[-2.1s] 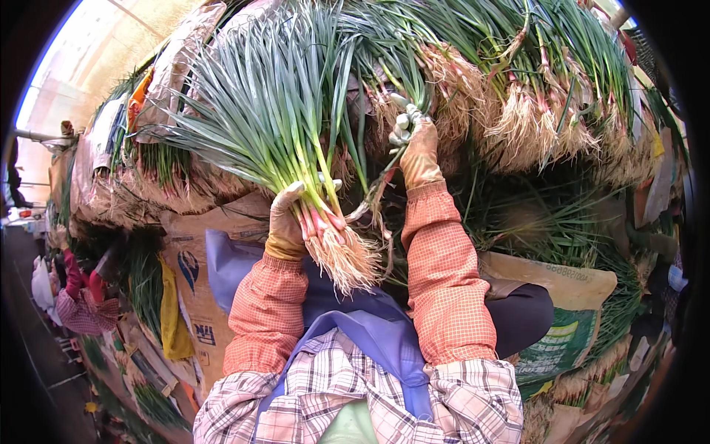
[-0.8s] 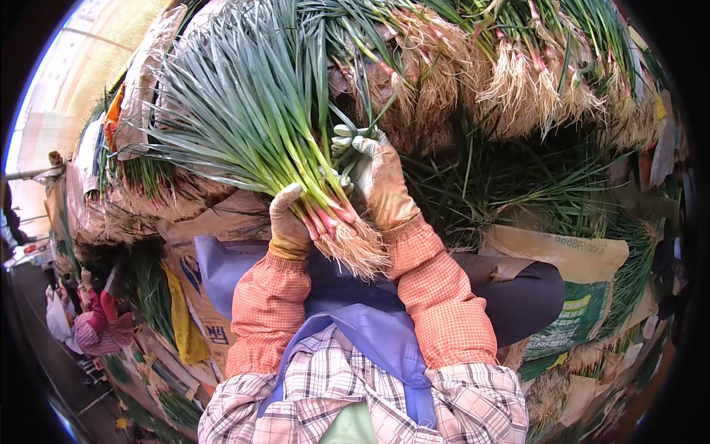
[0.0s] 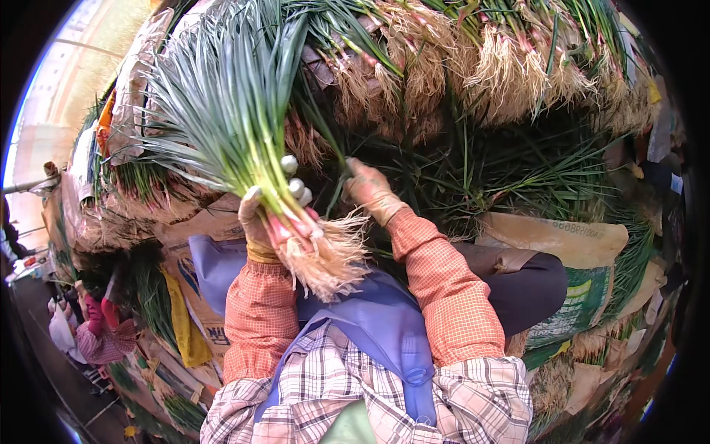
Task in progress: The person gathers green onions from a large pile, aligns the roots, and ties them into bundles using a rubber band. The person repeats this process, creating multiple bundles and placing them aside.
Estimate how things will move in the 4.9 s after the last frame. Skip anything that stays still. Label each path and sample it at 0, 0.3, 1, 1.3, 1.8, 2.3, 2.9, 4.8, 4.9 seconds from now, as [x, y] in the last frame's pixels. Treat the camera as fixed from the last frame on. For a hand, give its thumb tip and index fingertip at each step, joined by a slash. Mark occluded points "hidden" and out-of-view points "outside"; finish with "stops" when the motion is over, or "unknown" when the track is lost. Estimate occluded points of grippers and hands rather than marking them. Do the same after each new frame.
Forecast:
large bunch of green onions: [253, 150] [242, 154] [276, 155] [282, 149] [261, 155] [268, 139] [268, 143] [278, 153] [278, 154]
left hand: [250, 195]/[289, 163] [244, 190]/[291, 158] [292, 198]/[326, 182] [304, 192]/[331, 183] [270, 209]/[307, 170] [274, 167]/[311, 148] [281, 180]/[314, 154] [278, 178]/[320, 157] [279, 178]/[320, 157]
right hand: [346, 185]/[352, 161] [405, 141]/[387, 145] [333, 142]/[328, 150] [334, 147]/[341, 144] [361, 67]/[374, 58] [371, 138]/[373, 148] [406, 69]/[395, 42] [329, 128]/[324, 130] [335, 129]/[328, 131]

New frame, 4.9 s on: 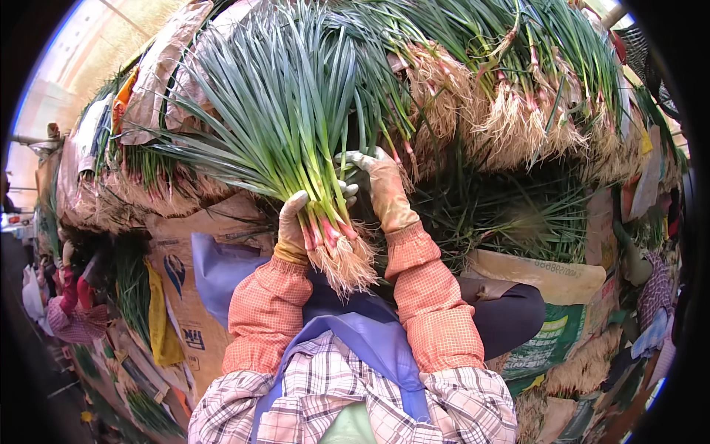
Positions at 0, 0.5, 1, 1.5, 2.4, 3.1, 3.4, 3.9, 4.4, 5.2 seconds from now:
large bunch of green onions: [302, 166] [301, 164] [292, 159] [309, 160] [297, 166] [304, 167] [299, 175] [303, 175] [224, 322] outside
left hand: [299, 190]/[338, 177] [297, 190]/[333, 182] [279, 189]/[312, 166] [310, 191]/[349, 187] [291, 194]/[328, 179] [302, 194]/[348, 193] [309, 203]/[343, 194] [324, 196]/[350, 189] [247, 355]/[246, 290] [104, 274]/[106, 222]
right hand: [354, 154]/[347, 155] [356, 135]/[351, 140] [383, 104]/[390, 105] [337, 167]/[338, 157] [325, 146]/[329, 151] [345, 171]/[349, 173] [432, 163]/[419, 161] [344, 152]/[346, 128] [277, 250]/[258, 233] [411, 227]/[407, 211]

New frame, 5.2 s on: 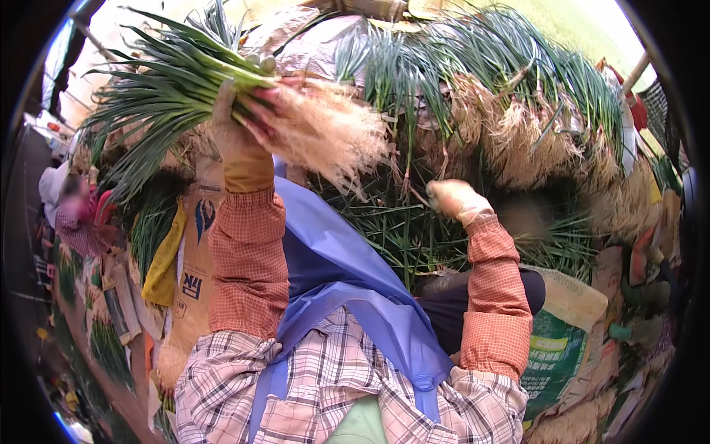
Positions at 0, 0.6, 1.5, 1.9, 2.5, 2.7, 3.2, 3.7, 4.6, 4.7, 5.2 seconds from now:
large bunch of green onions: [216, 94] [117, 249] [245, 275] [239, 267] [227, 206] stops
small bunch of thin green onions: [383, 83] [383, 83] [383, 83] [383, 83] [374, 89] [371, 85] [324, 78] [333, 81] [322, 83] stops
loose clump of green onions: hidden hidden hidden [439, 71] [439, 71] [439, 71] [439, 71] [439, 71] [445, 86] [450, 94] [439, 82]
left hand: [226, 87]/[249, 65] [127, 186]/[137, 171] [275, 281]/[286, 283] [235, 274]/[227, 275] [412, 114]/[422, 101] [401, 114]/[412, 92] [341, 88]/[342, 73] [358, 95]/[382, 97] [341, 80]/[336, 76] [344, 80]/[343, 72] [316, 48]/[315, 57]
right hand: [432, 203]/[430, 191] [379, 180]/[369, 177] [453, 226]/[451, 219] [416, 163]/[428, 158] [370, 143]/[376, 137] [441, 141]/[451, 139] [367, 108]/[376, 107] [411, 180]/[413, 171] [469, 97]/[471, 95] [474, 105]/[484, 103] [410, 131]/[412, 136]

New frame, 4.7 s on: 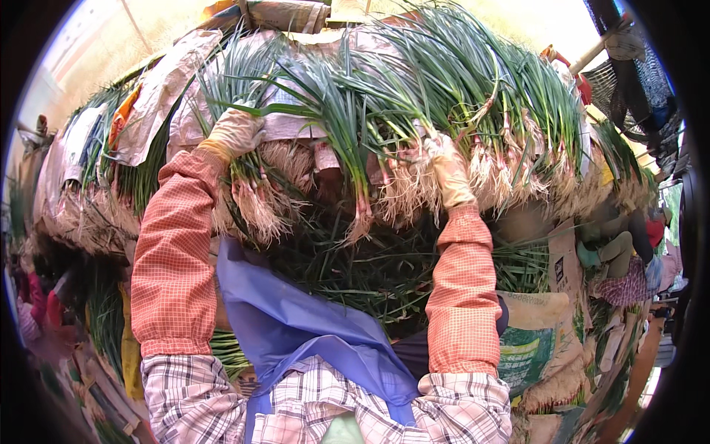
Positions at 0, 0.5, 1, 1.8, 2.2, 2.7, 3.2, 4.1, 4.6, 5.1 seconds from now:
handful of thick green onions: [349, 150] [347, 150] [347, 169] [331, 192] [329, 187] [305, 188] [273, 173] [309, 201] [319, 199] [297, 188]
left hand: [263, 133]/[261, 121] [223, 107]/[224, 116] [344, 194]/[350, 185] [333, 233]/[345, 216] [345, 226]/[345, 211] [320, 224]/[325, 213] [282, 199]/[297, 182] [322, 240]/[321, 228] [328, 231]/[330, 231] [318, 216]/[323, 212]
right hand: [427, 142]/[434, 134] [354, 188]/[356, 189] [355, 219]/[352, 212] [379, 214]/[371, 213] [348, 243]/[348, 239] [404, 205]/[385, 197] [384, 227]/[375, 234] [337, 188]/[324, 203] [353, 221]/[343, 218] [399, 234]/[384, 223]

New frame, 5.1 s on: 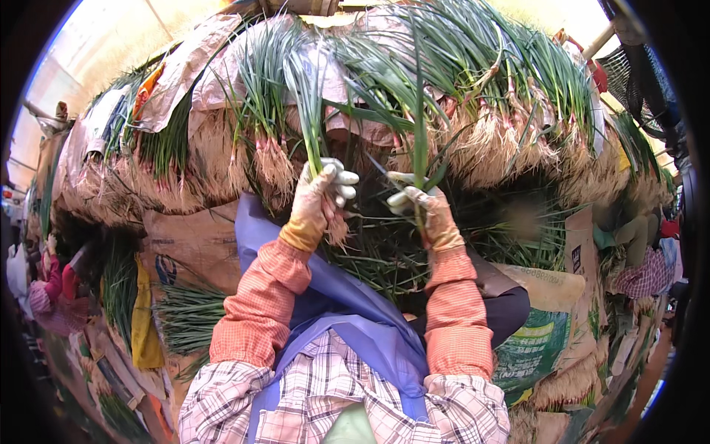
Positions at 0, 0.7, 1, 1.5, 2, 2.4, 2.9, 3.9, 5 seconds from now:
handful of thick green onions: [313, 144] [305, 137] [322, 139] [290, 123] [322, 108] [324, 106] [294, 94] [347, 147] [332, 130]
left hand: [330, 167]/[336, 165] [316, 153]/[328, 143] [340, 156]/[347, 149] [300, 132]/[316, 123] [339, 121]/[352, 109] [355, 124]/[348, 115] [344, 111]/[344, 108] [362, 174]/[364, 170] [351, 150]/[356, 149]
right hand: [410, 191]/[397, 182] [343, 198]/[345, 199] [349, 214]/[344, 206] [358, 228]/[362, 229] [410, 129]/[419, 128] [366, 161]/[371, 157] [399, 144]/[398, 145] [401, 149]/[380, 148] [453, 129]/[446, 125]

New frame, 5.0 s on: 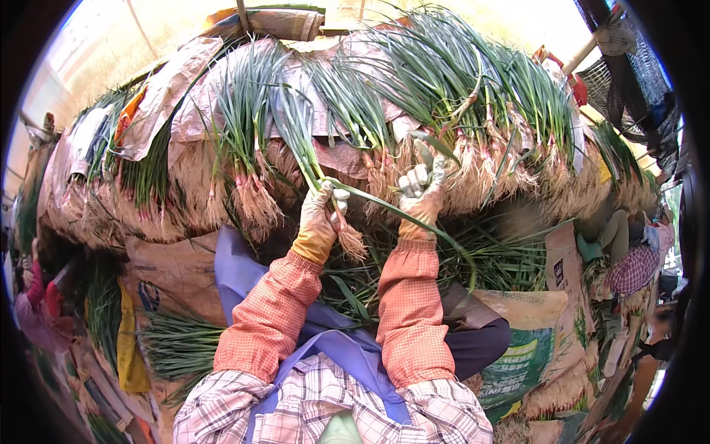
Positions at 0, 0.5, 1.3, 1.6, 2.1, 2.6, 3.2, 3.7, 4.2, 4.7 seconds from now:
handful of thick green onions: [308, 164] [318, 166] [326, 154] [320, 180] [319, 182] [327, 188] [310, 153] [328, 188] [334, 196] [312, 177]
loose clump of green onions: [364, 120] [364, 120] [364, 120] [364, 120] [364, 120] [364, 120] [367, 125] [371, 137] stops
left hand: [328, 184]/[333, 184] [342, 184]/[347, 183] [349, 168]/[349, 167] [340, 204]/[335, 204] [335, 205]/[331, 200] [342, 216]/[346, 205] [334, 172]/[344, 159] [346, 216]/[350, 208] [356, 231]/[348, 220] [336, 200]/[337, 186]
right hand: [429, 162]/[422, 158] [427, 187]/[409, 181] [393, 183]/[382, 178] [355, 178]/[353, 179] [386, 177]/[382, 180] [353, 206]/[349, 200] [362, 174]/[375, 169] [354, 190]/[345, 198] [355, 188]/[360, 188] [402, 162]/[392, 159]

